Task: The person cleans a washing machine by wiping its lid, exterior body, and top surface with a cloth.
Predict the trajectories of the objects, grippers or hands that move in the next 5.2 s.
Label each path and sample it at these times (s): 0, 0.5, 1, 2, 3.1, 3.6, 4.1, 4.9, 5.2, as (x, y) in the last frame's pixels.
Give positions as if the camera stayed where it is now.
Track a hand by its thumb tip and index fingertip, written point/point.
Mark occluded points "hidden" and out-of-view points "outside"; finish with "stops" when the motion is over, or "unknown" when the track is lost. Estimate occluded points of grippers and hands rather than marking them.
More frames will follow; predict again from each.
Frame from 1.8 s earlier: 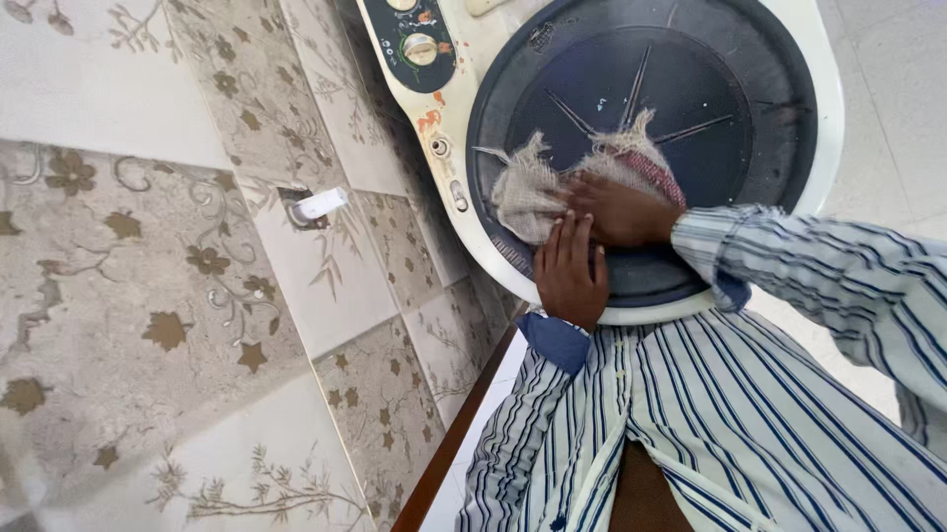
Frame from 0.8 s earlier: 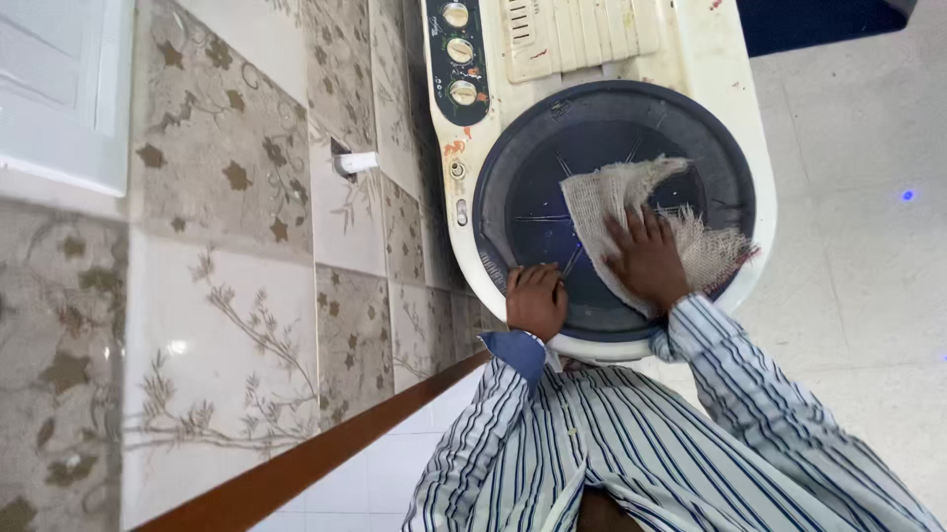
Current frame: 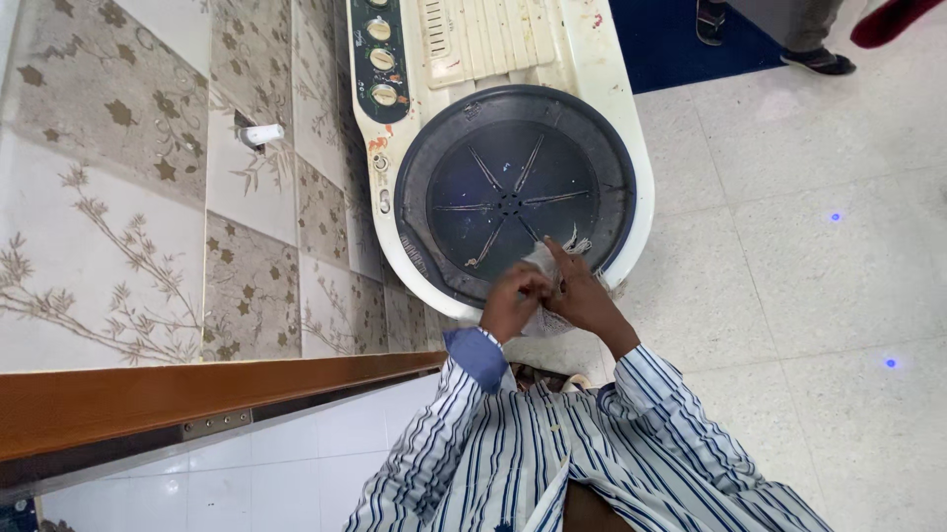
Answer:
frayed beige cloth with red stripe: (547, 281) (542, 276) (546, 167) (547, 264) (546, 278) (509, 120) (517, 214) (542, 112) (500, 250)
left hand: (542, 295)/(550, 285) (538, 299)/(521, 294) (493, 186)/(495, 162) (496, 247)/(489, 247) (484, 261)/(488, 240) (445, 178)/(438, 166) (469, 278)/(468, 265) (460, 254)/(457, 231) (463, 258)/(459, 244)
right hand: (547, 305)/(552, 246) (553, 265)/(552, 246) (614, 153)/(616, 148) (537, 226)/(550, 226) (597, 222)/(584, 216) (598, 153)/(595, 147) (538, 266)/(542, 237) (516, 134)/(521, 100) (480, 279)/(470, 255)

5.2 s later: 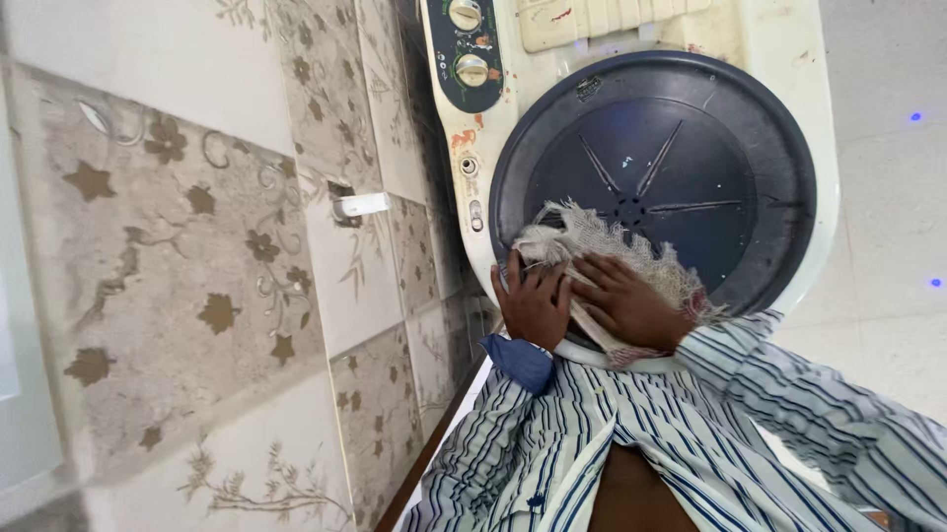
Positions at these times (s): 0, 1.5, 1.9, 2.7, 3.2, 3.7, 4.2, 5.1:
frayed beige cloth with red stripe: (607, 266) (664, 259) (565, 206) (553, 246) (559, 259) (588, 306) (719, 212) (653, 297)
left hand: (566, 278)/(557, 255) (560, 270)/(544, 240) (556, 276)/(560, 245) (575, 279)/(567, 246) (576, 272)/(568, 248) (588, 290)/(580, 271) (634, 200)/(621, 176) (584, 254)/(578, 232)
right hand: (579, 298)/(566, 264) (651, 305)/(620, 278) (533, 235)/(527, 200) (542, 303)/(532, 263) (580, 208)/(590, 165) (646, 300)/(641, 288) unknown

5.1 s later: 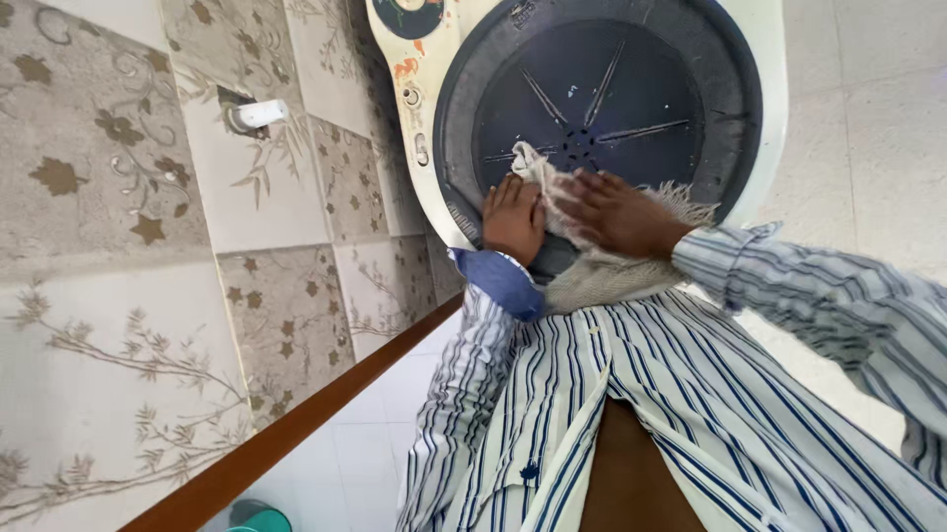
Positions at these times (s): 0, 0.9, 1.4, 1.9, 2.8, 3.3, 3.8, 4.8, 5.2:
frayed beige cloth with red stripe: (607, 244) (587, 192) (603, 212) (595, 196) (632, 89) (587, 147) (610, 79) (662, 197) (686, 180)
left hand: (540, 206)/(534, 185) (552, 195)/(538, 201) (555, 188)/(549, 187) (564, 191)/(552, 176) (560, 180)/(561, 166) (540, 209)/(538, 187) (559, 215)/(553, 187) (586, 271)/(572, 232) (639, 322)/(635, 262)
right hand: (577, 222)/(560, 183) (622, 185)/(626, 167) (618, 186)/(637, 194) (668, 169)/(646, 152) (728, 148)/(733, 138) (548, 182)/(553, 135) (574, 116)/(580, 65) (655, 248)/(640, 221) (728, 176)/(725, 164)

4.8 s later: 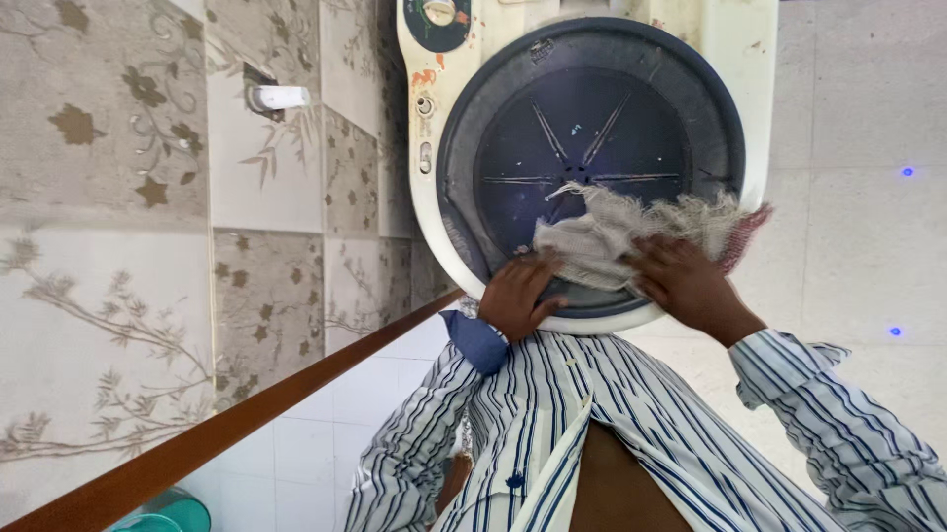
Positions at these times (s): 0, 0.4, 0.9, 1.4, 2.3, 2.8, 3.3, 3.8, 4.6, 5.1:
frayed beige cloth with red stripe: (644, 233) (667, 223) (789, 236) (852, 247) (686, 184) (629, 96) (563, 207) (673, 88) (551, 155) (659, 209)
round dark washing machine lid: (586, 170) (586, 170) (592, 186) (663, 197) (566, 144) (625, 127) (612, 156) (610, 164) stops
left hand: (560, 294)/(554, 253) (604, 350)/(608, 291) (589, 334)/(609, 310) (635, 286)/(659, 264) (488, 192)/(450, 162) (540, 224)/(519, 189) (507, 213)/(499, 187) (493, 204)/(498, 181) (498, 198)/(499, 155) (496, 198)/(509, 175)
right hand: (629, 282)/(620, 253) (706, 226)/(706, 213) (850, 229)/(844, 220) (923, 238)/(914, 239) (701, 186)/(703, 168) (609, 128)/(621, 84) (519, 250)/(516, 222) (646, 101)/(660, 69) (536, 163)/(538, 134) (619, 266)/(637, 224)

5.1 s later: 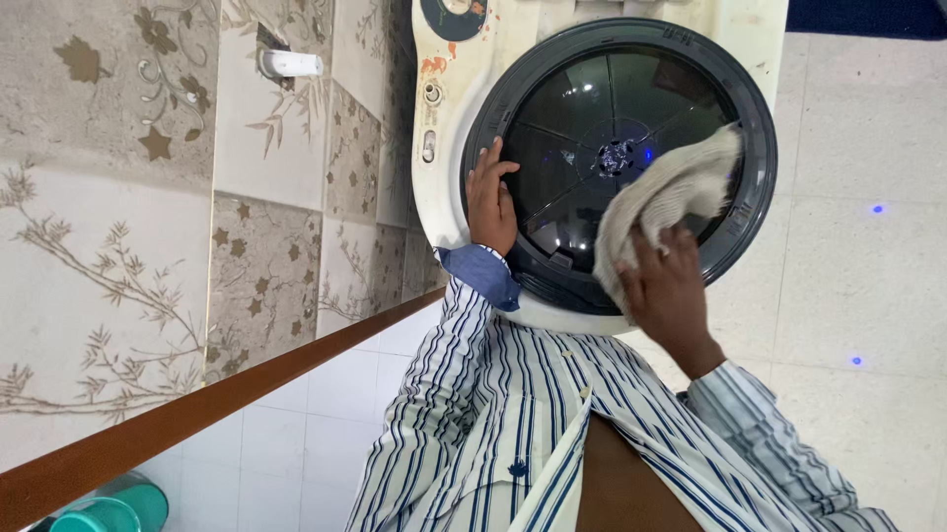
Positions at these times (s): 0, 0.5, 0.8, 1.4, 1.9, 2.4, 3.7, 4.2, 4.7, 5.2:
frayed beige cloth with red stripe: (663, 204) (545, 165) (727, 121) (550, 210) (840, 169) (887, 81) (628, 89) (654, 164) (467, 205) (562, 106)
round dark washing machine lid: (618, 160) (632, 150) (636, 133) (791, 161) (691, 174) (690, 204) (595, 177) (604, 174) (582, 165) (574, 151)
left hand: (498, 189)/(513, 166) (510, 184)/(489, 149) (502, 170)/(483, 162) (610, 222)/(605, 201) (542, 237)/(569, 226) (608, 328)/(594, 304) (478, 209)/(466, 174) (455, 197)/(460, 170) (467, 241)/(454, 219) (526, 298)/(499, 267)
right hand: (622, 259)/(640, 218) (540, 155)/(535, 127) (726, 124)/(737, 96) (616, 249)/(600, 202) (916, 72)/(870, 61) outside/(918, 82) (591, 112)/(609, 73) (632, 156)/(641, 149) (479, 227)/(477, 204) (534, 112)/(542, 63)

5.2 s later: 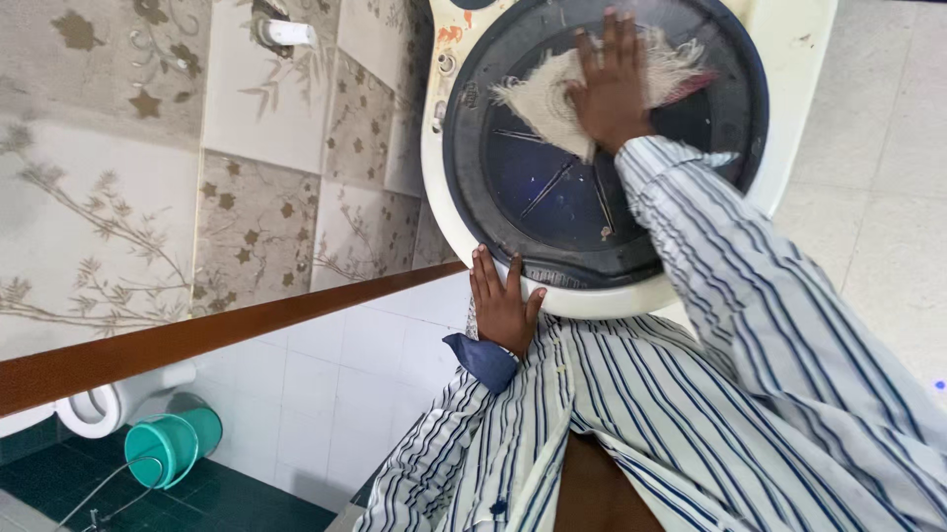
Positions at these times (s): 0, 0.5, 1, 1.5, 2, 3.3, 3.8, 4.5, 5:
frayed beige cloth with red stripe: (592, 89) (651, 247) (504, 197) (609, 83) (676, 185) (597, 188) (581, 219) (720, 381) (595, 442)
round dark washing machine lid: (599, 136) (609, 164) (605, 147) (610, 102) (612, 187) (611, 164) stops
left hand: (537, 285)/(512, 251) (496, 213)/(494, 195) (551, 278)/(564, 271) (599, 294)/(598, 257) (547, 196)/(541, 154) (553, 181)/(564, 155) (528, 189)/(521, 165) (706, 392)/(739, 359) (535, 428)/(562, 397)
right hand: (561, 94)/(573, 42) (641, 245)/(625, 217) (485, 193)/(480, 157) (568, 112)/(559, 63) (630, 184)/(626, 144) (603, 223)/(609, 189) (659, 258)/(665, 242) (729, 382)/(737, 369) (657, 437)/(659, 425)

